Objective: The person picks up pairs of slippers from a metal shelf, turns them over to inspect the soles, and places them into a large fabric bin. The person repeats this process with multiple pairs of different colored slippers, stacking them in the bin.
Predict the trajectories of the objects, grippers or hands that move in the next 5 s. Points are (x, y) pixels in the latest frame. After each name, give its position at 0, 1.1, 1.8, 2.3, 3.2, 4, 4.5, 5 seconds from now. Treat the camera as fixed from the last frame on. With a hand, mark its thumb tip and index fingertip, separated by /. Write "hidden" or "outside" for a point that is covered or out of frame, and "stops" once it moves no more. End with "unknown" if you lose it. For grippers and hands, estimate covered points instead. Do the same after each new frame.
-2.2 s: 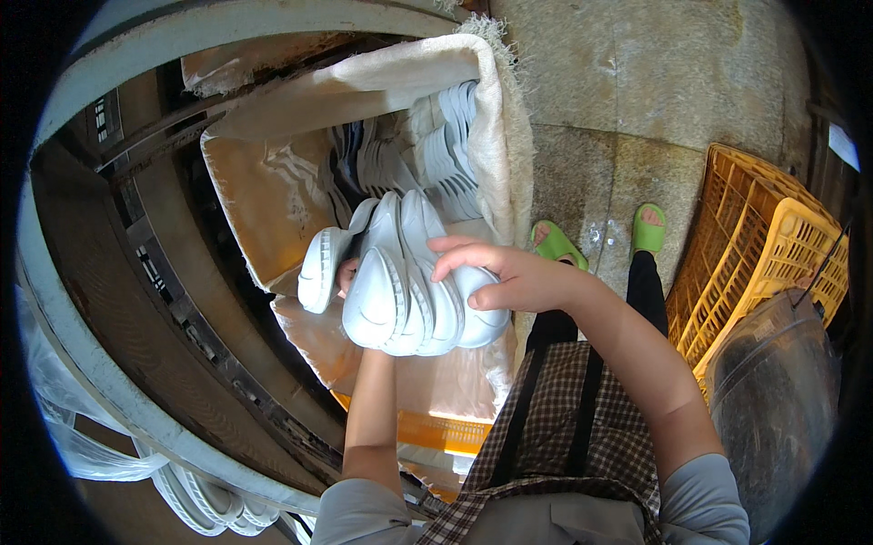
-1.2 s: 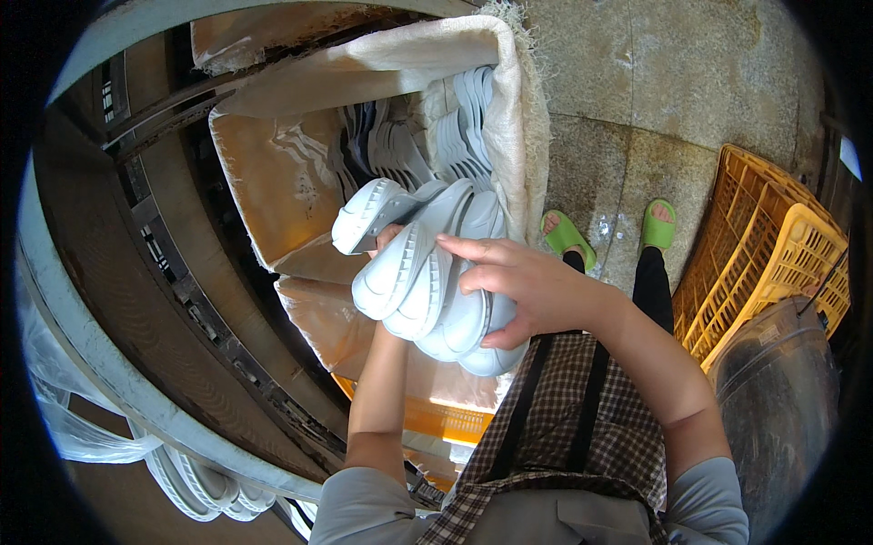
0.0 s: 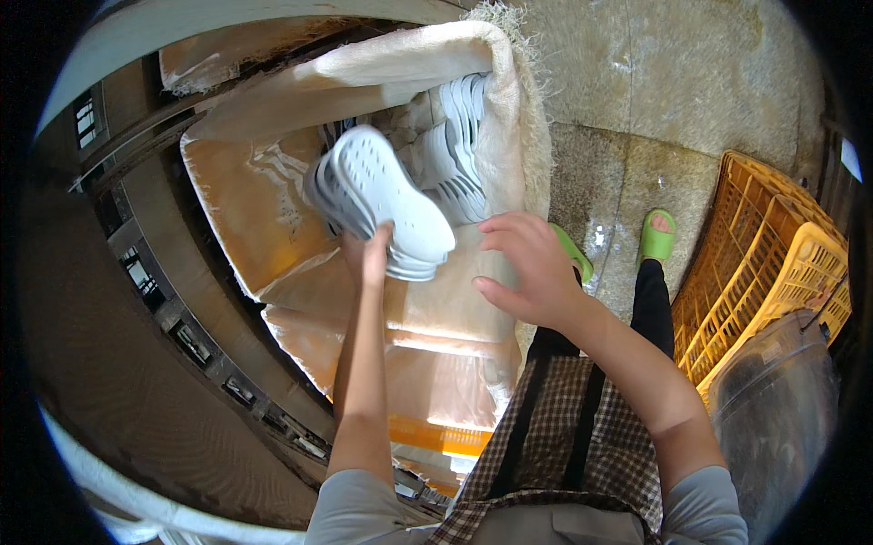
stack of white soles: (382, 204) (361, 201) hidden hidden hidden hidden hidden hidden
left hand: (387, 225)/(364, 215) (459, 275)/(428, 261) (526, 404)/(520, 383) (476, 506)/(457, 467) (498, 502)/(478, 485) (510, 517)/(498, 492) (524, 523)/(508, 501) outside

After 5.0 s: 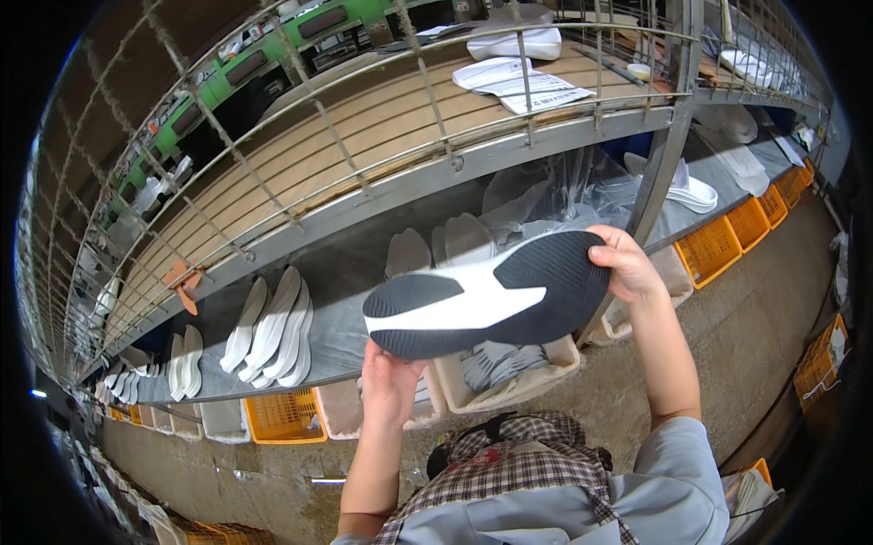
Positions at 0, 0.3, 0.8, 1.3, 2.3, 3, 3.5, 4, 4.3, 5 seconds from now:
black and white sole: (484, 300) (474, 314) (475, 313) (480, 310) (489, 308) (467, 304) (454, 310) (454, 302) (451, 304) (433, 301)
left hand: (378, 359)/(390, 317) (377, 368)/(384, 327) (435, 404)/(417, 371) (444, 407)/(442, 400) (437, 408)/(454, 411) (411, 385)/(396, 389) (414, 395)/(391, 367) (377, 387)/(392, 356) (376, 384)/(391, 355) (334, 362)/(359, 347)
right hand: (590, 250)/(569, 241) (580, 263)/(562, 254) (532, 245)/(520, 214) (523, 221)/(510, 204) (545, 233)/(547, 195) (544, 206)/(526, 185) (538, 204)/(523, 192) (533, 206)/(521, 214) (535, 208)/(524, 219) (522, 252)/(526, 252)

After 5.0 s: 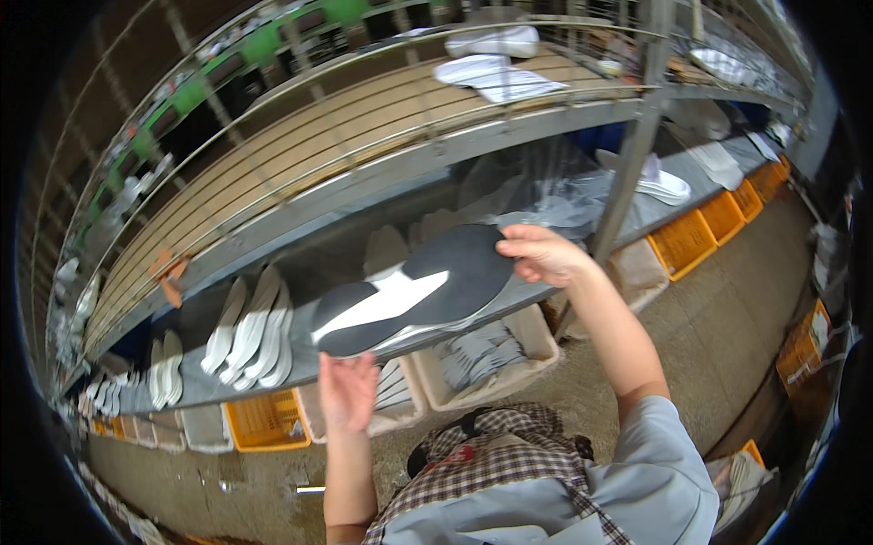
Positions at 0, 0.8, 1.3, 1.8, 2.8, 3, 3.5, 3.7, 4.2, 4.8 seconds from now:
black and white sole: (413, 290) (558, 138) (494, 167) hidden hidden hidden hidden hidden hidden hidden
left hand: (317, 355)/(342, 339) (346, 395)/(350, 391) (370, 414)/(373, 407) (280, 478)/(282, 470) (212, 525)/(213, 521) (222, 528)/(226, 526) (238, 544)/(247, 542) outside unknown
right hand: (499, 241)/(502, 242) (562, 154)/(575, 147) (474, 311)/(468, 298) (124, 505)/(129, 474) (83, 448)/(88, 458) (98, 452)/(103, 463) (202, 517)/(212, 519) (194, 512)/(204, 514) outside outside

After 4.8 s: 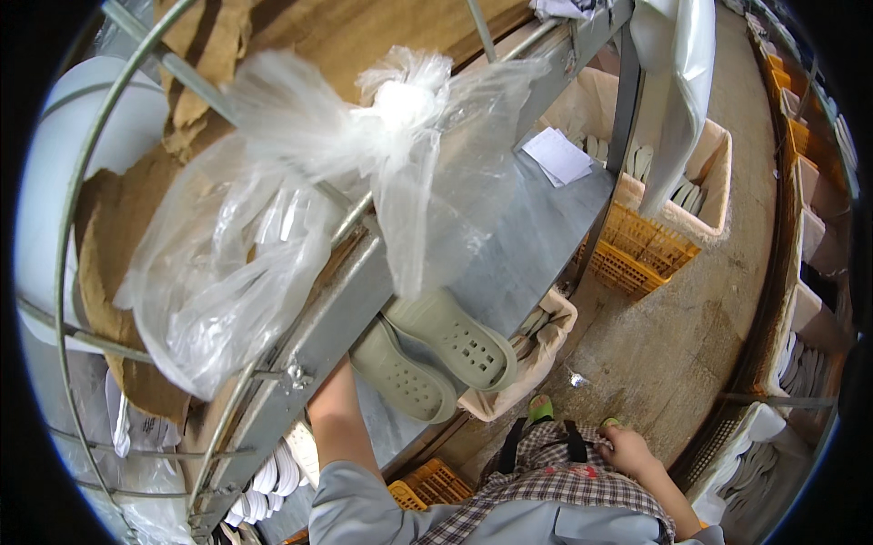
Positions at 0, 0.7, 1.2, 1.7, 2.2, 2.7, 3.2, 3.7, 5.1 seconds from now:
stack of three green soles with tan tread: hidden hidden hidden (671, 343) (678, 399) (659, 426) (655, 420) (654, 410) (663, 404)
left hand: (300, 260)/(308, 258) (349, 218)/(351, 209) (574, 346)/(566, 312) (637, 479)/(641, 429) (701, 391)/(707, 384) (665, 394)/(684, 396) (640, 400)/(646, 393) (656, 413)/(660, 384) (667, 426)/(669, 382)
right hand: (598, 450)/(603, 436) (588, 460)/(593, 451) (620, 430)/(622, 418) (748, 419)/(709, 373) (737, 410)/(706, 399) (692, 416)/(650, 421) (697, 420)/(662, 426) (710, 422)/(688, 399) (678, 479)/(709, 403)

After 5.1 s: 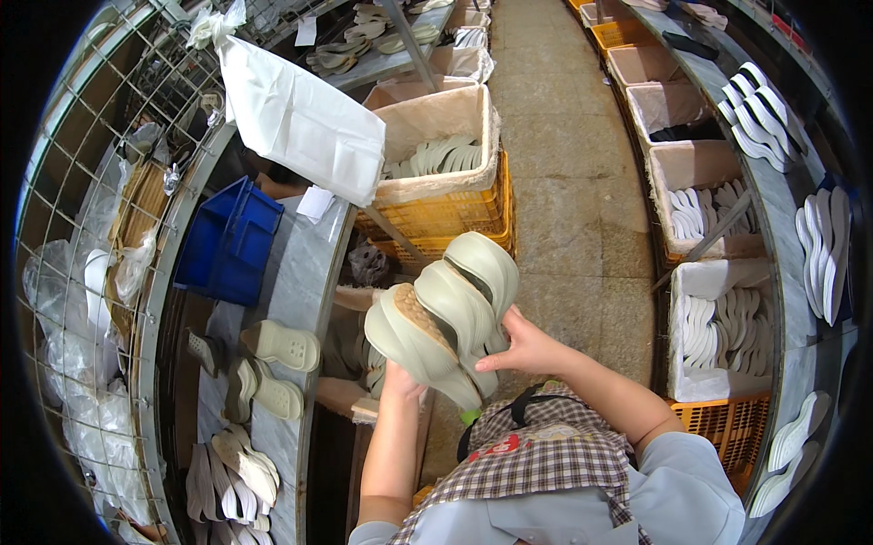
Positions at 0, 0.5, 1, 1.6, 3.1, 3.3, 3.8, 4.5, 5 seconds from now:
stack of three green soles with tan tread: (443, 320) (465, 340) (451, 323) (419, 330) (388, 333) (380, 338) (387, 344) (266, 351) (279, 343)
left hand: (416, 329)/(417, 299) (445, 323)/(459, 307) (438, 338)/(403, 305) (416, 321)/(441, 316) (386, 319)/(423, 294) (375, 322)/(415, 294) (385, 322)/(417, 296) (239, 351)/(252, 337) (241, 353)/(253, 356)
right hand: (477, 372)/(479, 294) (500, 319)/(477, 289) (514, 350)/(499, 308) (491, 366)/(453, 342) (551, 320)/(506, 301) (559, 316)/(511, 304) (548, 317)/(506, 305) (483, 344)/(473, 345) (485, 372)/(481, 372)

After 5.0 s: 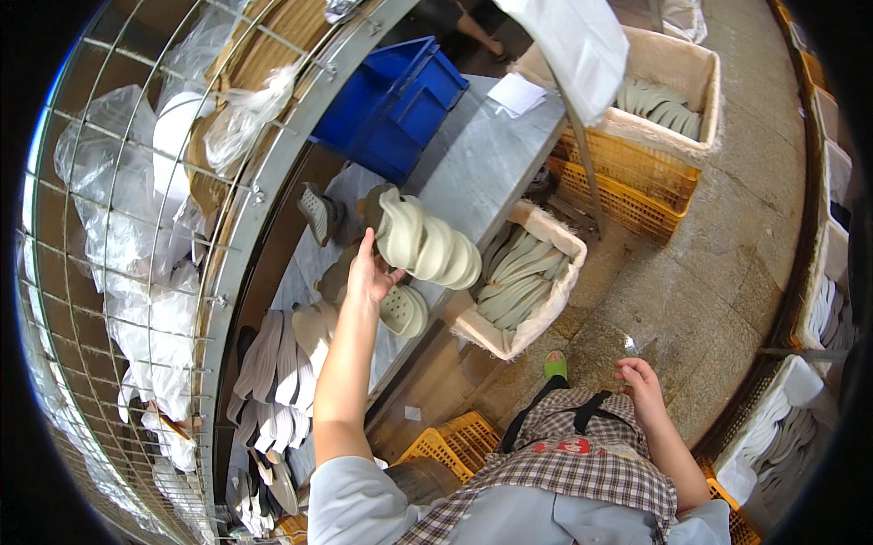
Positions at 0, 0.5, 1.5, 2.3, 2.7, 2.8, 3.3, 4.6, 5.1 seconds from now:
small bunch of green soles: (338, 277) (351, 273) (377, 293) stops
pair of green soles: (319, 214) (319, 214) (319, 214) (291, 268) (401, 345) (482, 328) (638, 336) (642, 309) (658, 305)
left hand: (368, 235)/(380, 239) (339, 287)/(351, 287) (316, 270)/(323, 271) (296, 315)/(303, 298) (414, 432)/(415, 389) (467, 433)/(467, 378) (627, 313)/(635, 301) (621, 316)/(618, 279) (627, 326)/(623, 278)
right hand: (626, 368)/(620, 365) (601, 356)/(600, 355) (565, 349)/(564, 347) (573, 351)/(575, 345) (554, 378)/(554, 326) (584, 378)/(572, 301) (687, 319)/(638, 313) (667, 372)/(668, 309) (642, 389)/(672, 318)

